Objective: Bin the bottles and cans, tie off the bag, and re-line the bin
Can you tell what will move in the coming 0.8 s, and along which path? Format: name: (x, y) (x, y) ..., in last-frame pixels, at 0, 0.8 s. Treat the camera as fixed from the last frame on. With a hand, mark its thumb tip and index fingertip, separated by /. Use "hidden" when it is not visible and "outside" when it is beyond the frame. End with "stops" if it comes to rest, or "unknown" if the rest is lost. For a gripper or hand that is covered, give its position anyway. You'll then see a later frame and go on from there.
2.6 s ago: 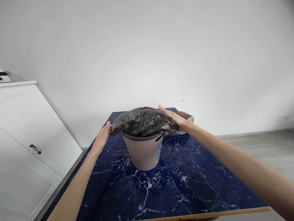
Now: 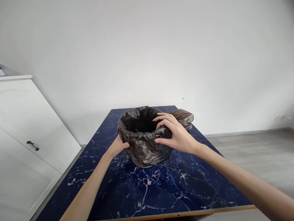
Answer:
small pinkish-grey plastic bin: (144, 141) (167, 146)
open black plastic bin liner: (144, 134) (168, 140)
right hand: (154, 140)/(157, 131) (179, 146)/(178, 143)

